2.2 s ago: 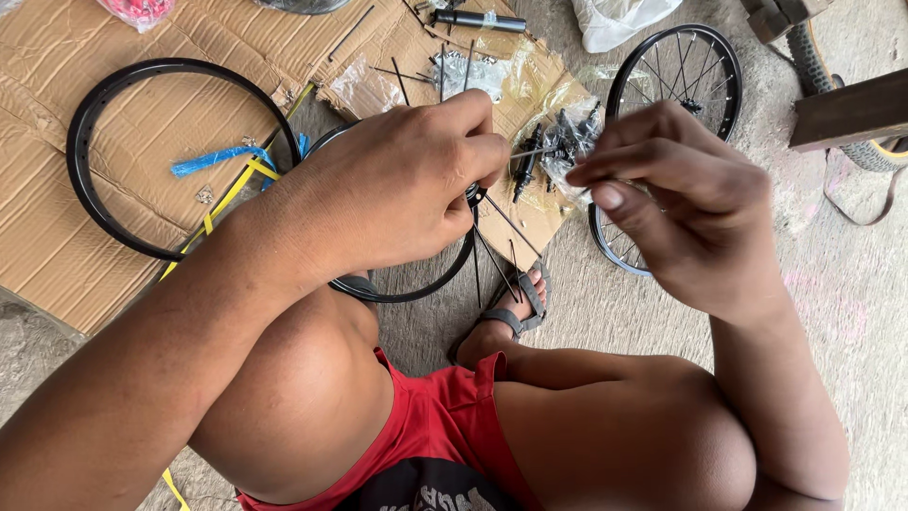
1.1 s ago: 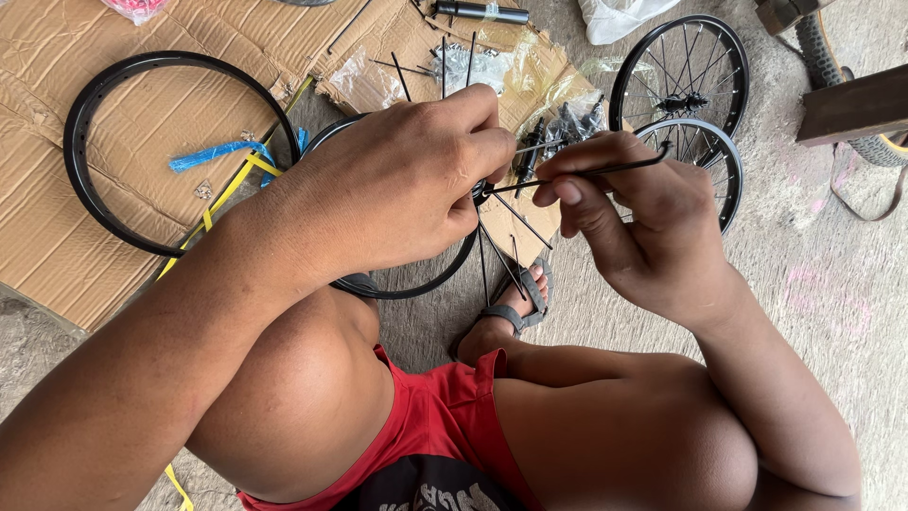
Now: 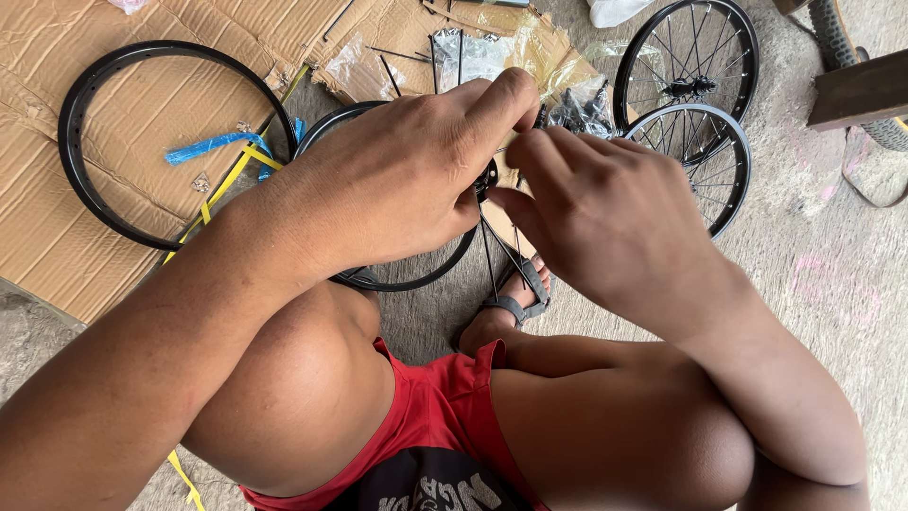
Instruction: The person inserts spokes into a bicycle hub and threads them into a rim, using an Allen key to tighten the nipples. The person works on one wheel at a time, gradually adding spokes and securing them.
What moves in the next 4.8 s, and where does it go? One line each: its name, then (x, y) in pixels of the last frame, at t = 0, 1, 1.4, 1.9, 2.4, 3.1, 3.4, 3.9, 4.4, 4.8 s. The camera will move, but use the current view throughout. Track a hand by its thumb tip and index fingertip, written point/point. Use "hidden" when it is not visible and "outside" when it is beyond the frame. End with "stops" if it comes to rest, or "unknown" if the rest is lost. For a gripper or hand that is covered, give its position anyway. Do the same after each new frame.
black bicycle hub with spokes: (485, 177) (492, 164) (515, 186) (527, 197) (514, 196) (520, 194) (515, 194) (512, 191) stops
black hooked spoke: (518, 250) hidden hidden (643, 173) (612, 159) (545, 176) hidden hidden hidden hidden
left hand: (479, 191)/(514, 110) (491, 189)/(490, 181) (497, 191)/(520, 169) (506, 207)/(575, 130) (507, 197)/(571, 112) (513, 208)/(587, 93) (517, 205)/(594, 84) (499, 193)/(582, 85) (502, 195)/(579, 82) (500, 192)/(574, 84)
right hand: (492, 199)/(529, 178) (540, 246)/(538, 237) (723, 197)/(717, 190) (628, 170)/(639, 159) (583, 167)/(595, 146) (521, 201)/(527, 175) (531, 194)/(533, 163) (527, 210)/(530, 194) (506, 247)/(506, 245) (515, 220)/(501, 205)

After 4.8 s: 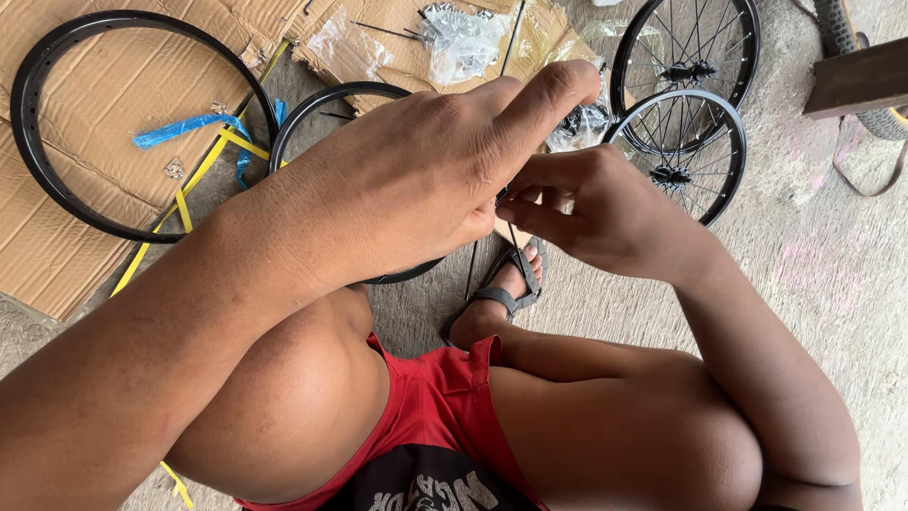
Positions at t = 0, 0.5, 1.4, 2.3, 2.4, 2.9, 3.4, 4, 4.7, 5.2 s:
black bicycle hub with spokes: (504, 192) (497, 189) (495, 185) (361, 132) (348, 129) (325, 131) (324, 128) (348, 97) (444, 178) (448, 196)
black hooked spoke: hidden hidden hidden hidden hidden (451, 68) (457, 61) (466, 51) (710, 44) (549, 117)
small clear plastic bag: (463, 44) (463, 44) (463, 44) (463, 44) (457, 39) (478, 106) (492, 110) stops
left hand: (496, 189)/(581, 77) (495, 181)/(578, 69) (482, 180)/(573, 69) (348, 193)/(362, 160) (326, 190)/(348, 155) (300, 209)/(322, 147) (295, 198)/(322, 143) (332, 168)/(350, 114) (424, 193)/(470, 144) (433, 198)/(484, 134)
right hand: (511, 216)/(495, 200) (495, 218)/(484, 204) (513, 211)/(499, 192) (473, 98)/(467, 66) (463, 84)/(446, 48) (483, 165)/(478, 154) (422, 77)/(418, 66) (464, 39)/(462, 36) outside (510, 196)/(513, 178)

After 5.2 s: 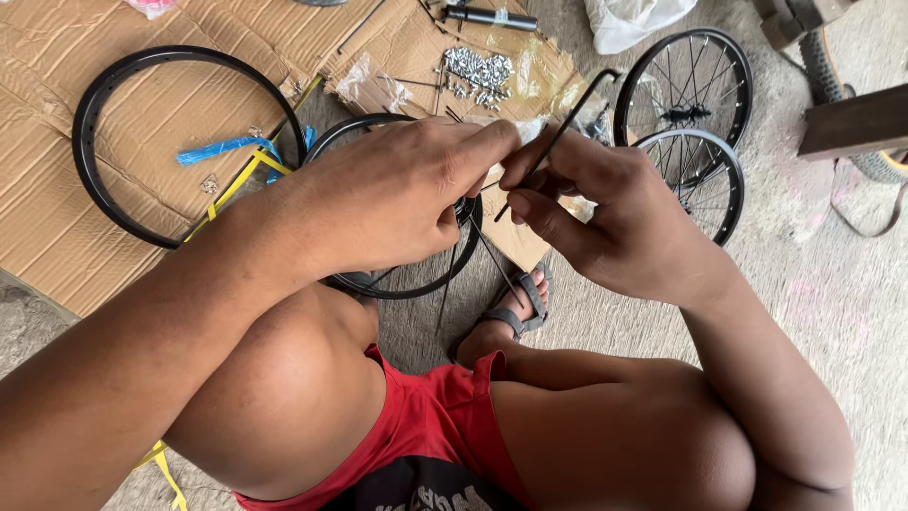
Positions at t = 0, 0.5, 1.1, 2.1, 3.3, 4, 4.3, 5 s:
black bicycle hub with spokes: (464, 207) (469, 201) (473, 197) (469, 181) (464, 170) (478, 130) (476, 131) (506, 146)
black hooked spoke: (556, 139) (542, 155) (509, 163) hidden hidden hidden hidden hidden
left hand: (450, 210)/(499, 153) (457, 201)/(526, 98) (469, 201)/(541, 102) (464, 184)/(540, 70) (489, 157)/(471, 122) (511, 108)/(484, 94) (513, 114)/(482, 100) (541, 134)/(514, 110)
right hand: (520, 208)/(523, 192) (517, 183)/(519, 178) (489, 202)/(501, 187) (521, 187)/(517, 158) (519, 172)/(498, 123) (518, 170)/(531, 157) (511, 177)/(518, 161) (500, 190)/(519, 112)

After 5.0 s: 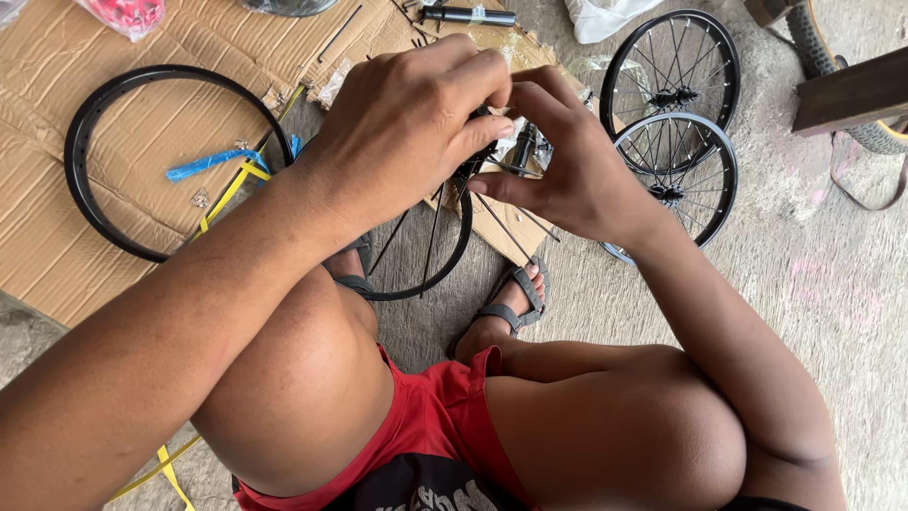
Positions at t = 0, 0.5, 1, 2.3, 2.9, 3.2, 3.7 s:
black bicycle hub with spokes: (478, 139) (535, 136) (622, 57) (617, 145) (609, 161) stops
left hand: (511, 125)/(481, 103) (562, 105)/(542, 68) unknown
right hand: (477, 184)/(489, 105) (513, 148)/(523, 111) (665, 73)/(679, 6) (646, 159)/(661, 103) (633, 176)/(663, 128) (630, 178)/(665, 136) (635, 173)/(672, 131)

